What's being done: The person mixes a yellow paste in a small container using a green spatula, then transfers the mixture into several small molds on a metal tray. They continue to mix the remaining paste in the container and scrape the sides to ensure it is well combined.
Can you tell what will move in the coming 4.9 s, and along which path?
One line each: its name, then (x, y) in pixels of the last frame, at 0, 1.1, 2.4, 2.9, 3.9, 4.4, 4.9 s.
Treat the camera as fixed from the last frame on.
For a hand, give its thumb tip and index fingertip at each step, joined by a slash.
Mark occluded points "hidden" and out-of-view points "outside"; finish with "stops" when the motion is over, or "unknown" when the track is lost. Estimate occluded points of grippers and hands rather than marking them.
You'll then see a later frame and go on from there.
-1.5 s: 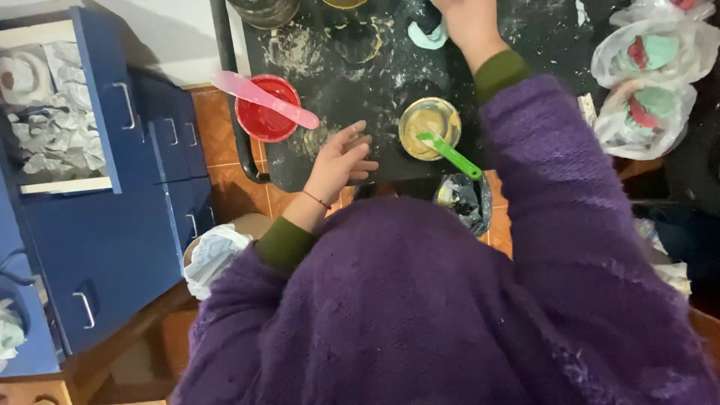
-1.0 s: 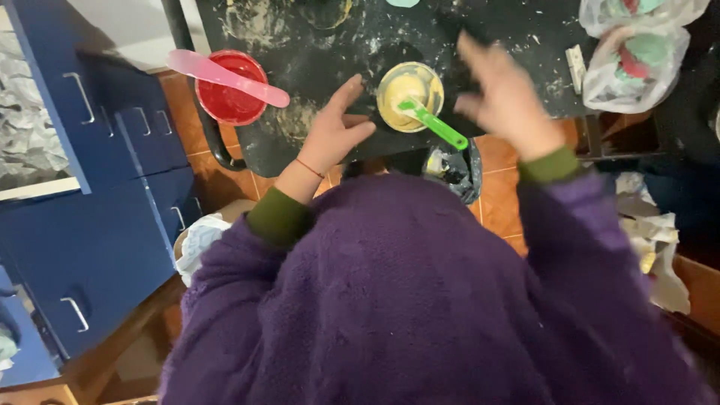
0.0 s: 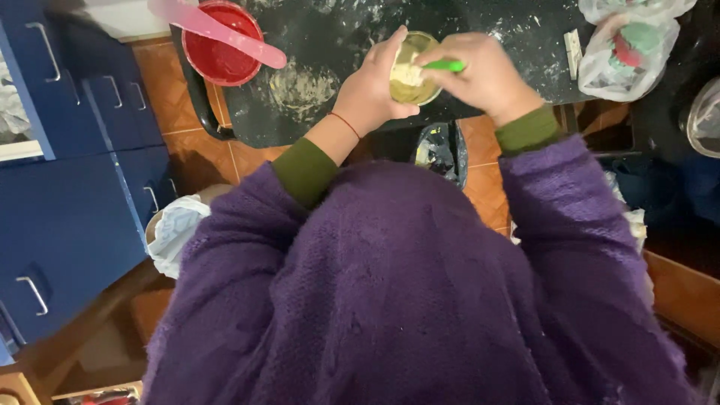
small grey mixing bowl: (414, 69) (417, 68) (413, 69) (413, 70) (410, 67) (420, 98) (427, 78)
green spatula: (436, 66) (436, 90) (449, 83) (442, 92) (454, 57) (455, 51) (456, 42)
left hand: (414, 114)/(402, 29) (415, 105)/(405, 31) (412, 108)/(402, 31) (413, 108)/(402, 31) (403, 112)/(389, 24) (393, 39)/(429, 51) (410, 56)/(428, 20)
right hand: (424, 77)/(423, 66) (420, 88)/(425, 87) (431, 91)/(431, 83) (428, 89)/(430, 88) (475, 42)/(467, 45) (433, 69)/(427, 55) (487, 57)/(477, 37)

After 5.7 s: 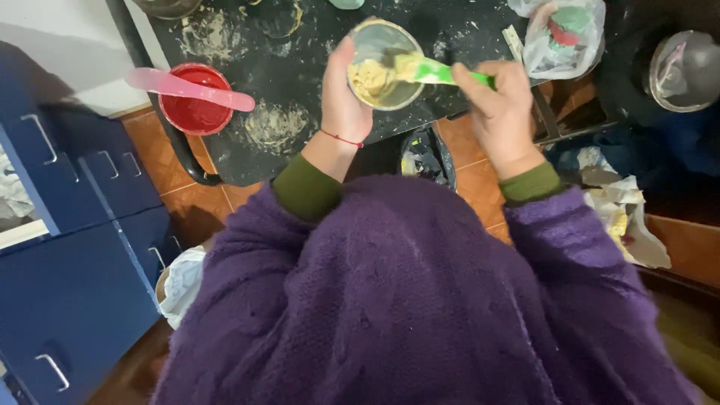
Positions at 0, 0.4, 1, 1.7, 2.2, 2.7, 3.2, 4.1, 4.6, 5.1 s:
small grey mixing bowl: (385, 65) (398, 73) (387, 75) (372, 68) (393, 69) (394, 49) (382, 50) (376, 51) (369, 46) (373, 42)
green spatula: (446, 74) (430, 84) (435, 54) (405, 97) (424, 31) (421, 1) (387, 69) (396, 34) (392, 34) (393, 25)
left hand: (344, 43)/(374, 26) (362, 52)/(385, 28) (332, 46)/(374, 27) (323, 32)/(366, 25) (384, 54)/(392, 25) (374, 33)/(374, 6) (345, 30)/outside (354, 39)/(361, 6) (343, 30)/outside (351, 30)/outside
right hand: (469, 85)/(451, 72) (448, 87)/(443, 93) (449, 81)/(448, 52) (426, 96)/(418, 77) (458, 43)/(443, 29) (444, 27)/(433, 6) (422, 79)/(410, 50) (412, 84)/(403, 69) (413, 76)/(400, 60) (416, 71)/(407, 59)

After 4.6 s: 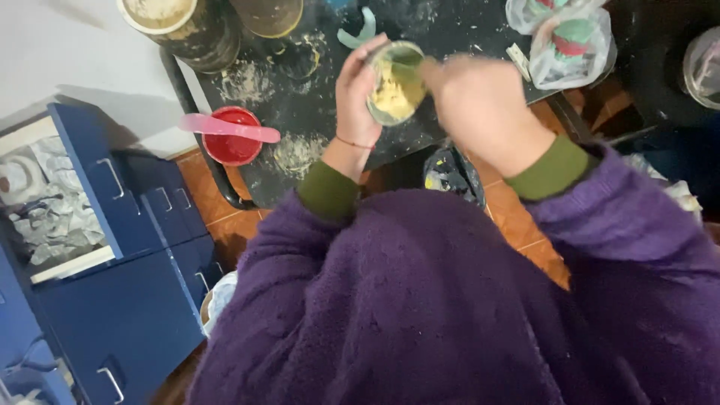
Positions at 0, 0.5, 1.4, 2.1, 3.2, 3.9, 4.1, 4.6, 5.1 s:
small grey mixing bowl: (395, 83) (398, 79) (390, 76) (389, 74) (349, 96) (353, 146) (346, 150) (330, 142) (306, 109)
green spatula: (416, 72) (417, 64) (400, 115) (439, 93) (405, 100) (365, 39) (364, 38) (366, 34) (372, 18)
left hand: (371, 71)/(381, 43) (378, 70)/(384, 37) (370, 73)/(375, 36) (357, 53)/(387, 47) (302, 92)/(326, 70) (324, 148)/(336, 130) (316, 151)/(327, 133) (297, 148)/(314, 126) (274, 122)/(285, 93)
right hand: (437, 108)/(425, 94) (440, 103)/(431, 93) (404, 133)/(407, 115) (466, 107)/(442, 90) (415, 104)/(401, 119) (388, 37)/(372, 27) (388, 37)/(370, 27) (387, 33)/(372, 25) (392, 32)/(380, 17)

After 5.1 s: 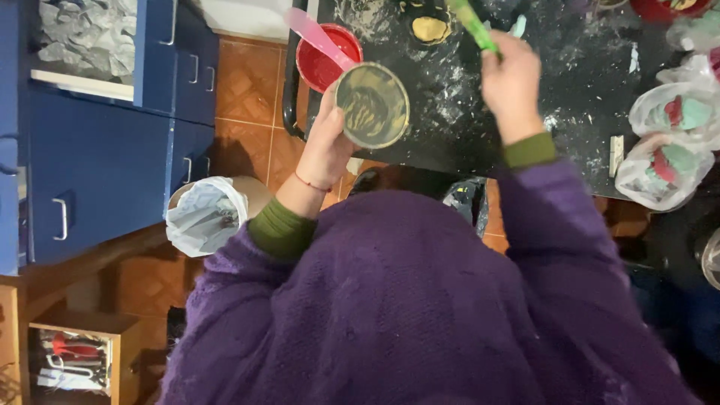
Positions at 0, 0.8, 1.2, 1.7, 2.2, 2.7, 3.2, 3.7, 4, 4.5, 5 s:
small grey mixing bowl: (372, 106) (316, 129) (329, 132) (344, 142) (362, 132) (356, 139) (351, 141) (327, 159) (350, 129) (320, 136) (258, 102)
green spatula: (478, 30) (362, 127) (412, 116) (440, 118) (402, 114) (427, 128) (438, 105) (379, 155) (401, 124) (396, 113) (395, 78)
left hand: (336, 108)/(357, 72) (335, 89)/(339, 41) (288, 57)/(350, 46) (316, 52)/(373, 68) (337, 59)/(374, 62) (351, 79)/(374, 65) (372, 104)/(373, 61) (338, 131)/(355, 65) (331, 64)/(364, 61) (355, 112)/(348, 72) (230, 73)/(265, 50)
right hand: (490, 56)/(487, 35) (370, 160)/(370, 141) (408, 161)/(393, 142) (436, 157)/(432, 142) (417, 147)/(403, 127) (440, 150)/(434, 139) (449, 145)/(455, 126) (388, 178)/(370, 181) (421, 148)/(411, 132) (415, 143)/(412, 120) (397, 110)/(390, 112)

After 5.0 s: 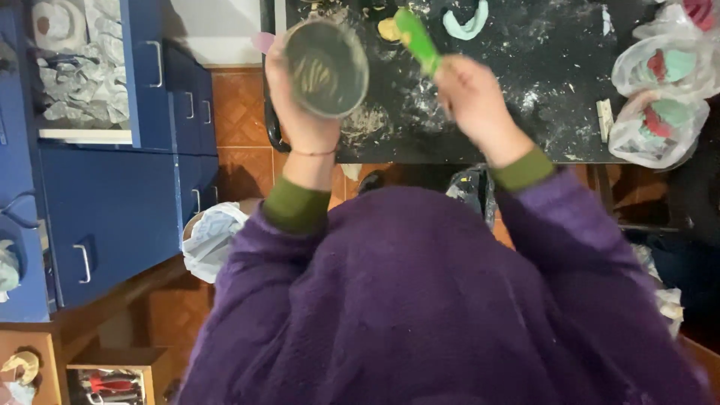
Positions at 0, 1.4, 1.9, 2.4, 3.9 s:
small grey mixing bowl: (325, 69) (379, 102) (532, 91) (577, 69) (577, 69)
green spatula: (423, 48) (428, 108) (549, 70) (562, 73) (591, 65)
mint-green U-shaped dental mold: (467, 27) (467, 27) (467, 27) (467, 27) outside
left hand: (274, 63)/(300, 39) (335, 102)/(355, 67) (495, 106)/(497, 75) (464, 59)/(459, 25) (384, 14)/outside
right hand: (435, 75)/(427, 80) (434, 122)/(422, 121) (553, 103)/(559, 89) (561, 102)/(584, 70) (404, 11)/outside

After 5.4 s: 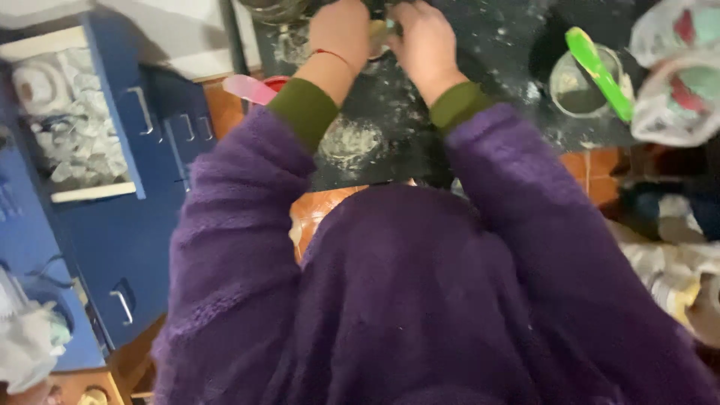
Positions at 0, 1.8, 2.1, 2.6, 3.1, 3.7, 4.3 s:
small grey mixing bowl: (586, 81) (586, 81) (586, 81) (586, 81) (586, 81) (586, 81) (594, 114)
green spatula: (600, 74) (370, 102) (370, 97) (407, 88) (436, 57) (604, 130) (647, 165)
mint-green U-shaped dental mold: (381, 34) hidden (374, 44) (377, 44) (375, 48) (363, 58) (363, 58)
right hand: (388, 38)/(391, 15) (384, 120)/(381, 109) (377, 111)/(375, 91) (424, 97)/(415, 80) (457, 68)/(446, 55) (616, 142)/(611, 150) (667, 168)/(662, 168)

